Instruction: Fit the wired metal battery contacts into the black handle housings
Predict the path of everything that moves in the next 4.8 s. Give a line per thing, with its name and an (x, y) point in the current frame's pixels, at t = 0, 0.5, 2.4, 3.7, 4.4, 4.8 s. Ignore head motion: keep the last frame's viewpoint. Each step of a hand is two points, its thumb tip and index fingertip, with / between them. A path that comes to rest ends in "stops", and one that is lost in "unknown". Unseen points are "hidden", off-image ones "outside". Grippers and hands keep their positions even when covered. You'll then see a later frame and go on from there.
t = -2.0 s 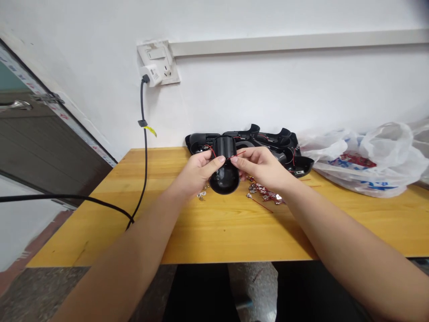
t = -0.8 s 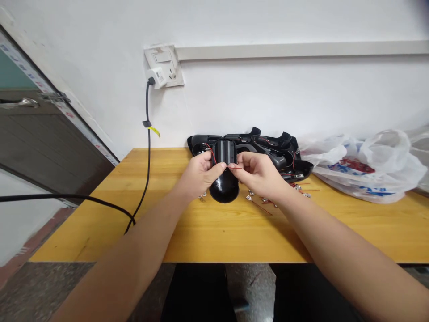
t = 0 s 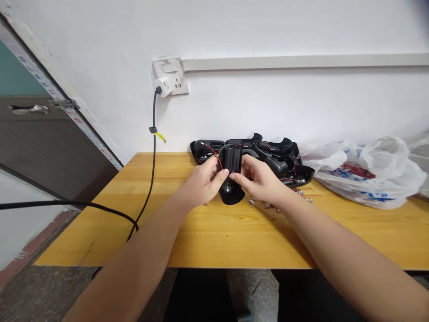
black handle housing: (231, 175) (234, 162) (159, 174) (156, 177) stops
black handle housing: hidden hidden hidden (176, 163) (198, 165) (220, 179)
left hand: (229, 173)/(233, 160) (224, 168)/(234, 161) (183, 155)/(182, 145) (177, 143)/(186, 134) (201, 153)/(207, 145) (219, 169)/(219, 156)
right hand: (231, 177)/(238, 174) (229, 178)/(234, 156) (239, 176)/(242, 151) (226, 179)/(225, 179) (206, 202)/(204, 206) (244, 165)/(243, 166)

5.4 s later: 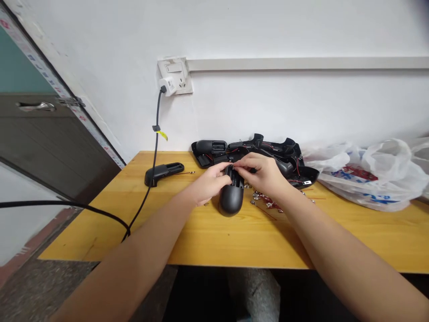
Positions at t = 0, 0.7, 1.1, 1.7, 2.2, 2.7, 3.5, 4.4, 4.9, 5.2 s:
black handle housing: (231, 191) (237, 193) (237, 199) (235, 203) (218, 167) (224, 178) (218, 159) (222, 167) (225, 168) (226, 169)
metal battery contact with red wire: hidden hidden hidden hidden hidden hidden (255, 206) (227, 177) (230, 179) (231, 181)
left hand: (232, 182)/(238, 166) (234, 172)/(239, 172) (233, 172)/(236, 179) (230, 178)/(231, 185) (205, 151)/(206, 156) (217, 156)/(220, 153) (218, 173)/(226, 152) (218, 174)/(229, 161) (221, 187)/(235, 162) (220, 191)/(236, 164)
right hand: (238, 168)/(231, 168) (237, 168)/(235, 170) (238, 172)/(234, 175) (235, 179)/(235, 181) (238, 163)/(235, 161) (232, 178)/(234, 192) (257, 211)/(273, 205) (230, 185)/(230, 182) (233, 183)/(233, 190) (231, 182)/(234, 191)

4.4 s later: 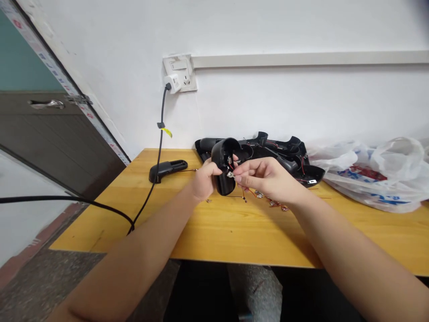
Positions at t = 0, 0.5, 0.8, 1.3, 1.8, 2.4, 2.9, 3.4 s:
left hand: (221, 170)/(233, 159) (224, 184)/(238, 160) (224, 188)/(240, 161) (224, 180)/(235, 159) (226, 187)/(242, 160) (229, 190)/(243, 162) (233, 184)/(244, 159) (236, 190)/(244, 165)
right hand: (234, 181)/(234, 179) (236, 180)/(236, 187) (234, 179)/(237, 189) (236, 178)/(242, 190) (235, 179)/(241, 191) (234, 177)/(240, 190) (235, 174)/(247, 191) (232, 179)/(245, 190)

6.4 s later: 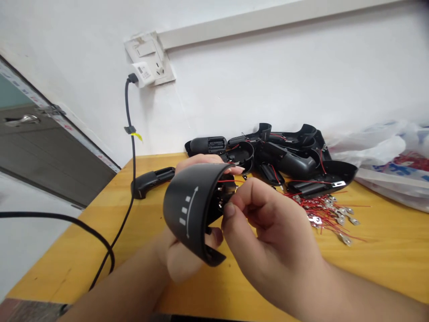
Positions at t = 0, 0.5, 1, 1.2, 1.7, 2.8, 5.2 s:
black handle housing: hidden hidden hidden (219, 174) (219, 175) (217, 216) (209, 181)
metal battery contact with red wire: (223, 204) (223, 205) hidden hidden hidden hidden (226, 190)
right hand: (222, 213)/(234, 226) (223, 214)/(236, 225) (221, 207)/(239, 214) (228, 192)/(238, 206) (229, 190)/(238, 196) (226, 207)/(220, 208) (228, 194)/(243, 210)

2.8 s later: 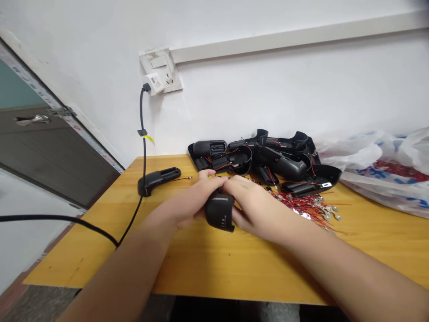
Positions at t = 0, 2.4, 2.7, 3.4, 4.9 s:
black handle housing: (220, 209) (215, 178) (214, 179) (219, 184) (183, 161)
left hand: (227, 176)/(222, 177) (234, 188)/(232, 173) (234, 195)/(224, 168) (245, 193)/(234, 176) (195, 173)/(182, 154)
right hand: (228, 201)/(223, 202) (230, 189)/(243, 202) (231, 190)/(244, 201) (228, 191)/(241, 200) (248, 232)/(251, 243)

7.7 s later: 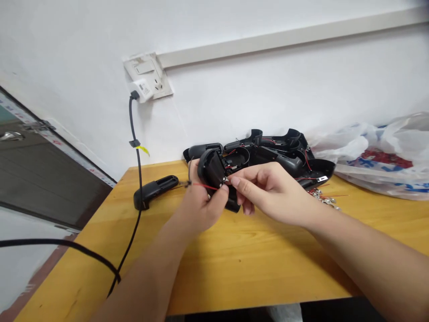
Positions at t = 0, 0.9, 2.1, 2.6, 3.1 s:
black handle housing: (216, 176) (225, 181) (225, 187) (225, 190) (228, 191)
left hand: (227, 187)/(217, 167) (228, 176)/(226, 170) (227, 179)/(229, 172) (229, 182)/(228, 176) (232, 182)/(230, 176)
right hand: (227, 184)/(238, 202) (229, 178)/(230, 181) (227, 191)/(240, 188) stops

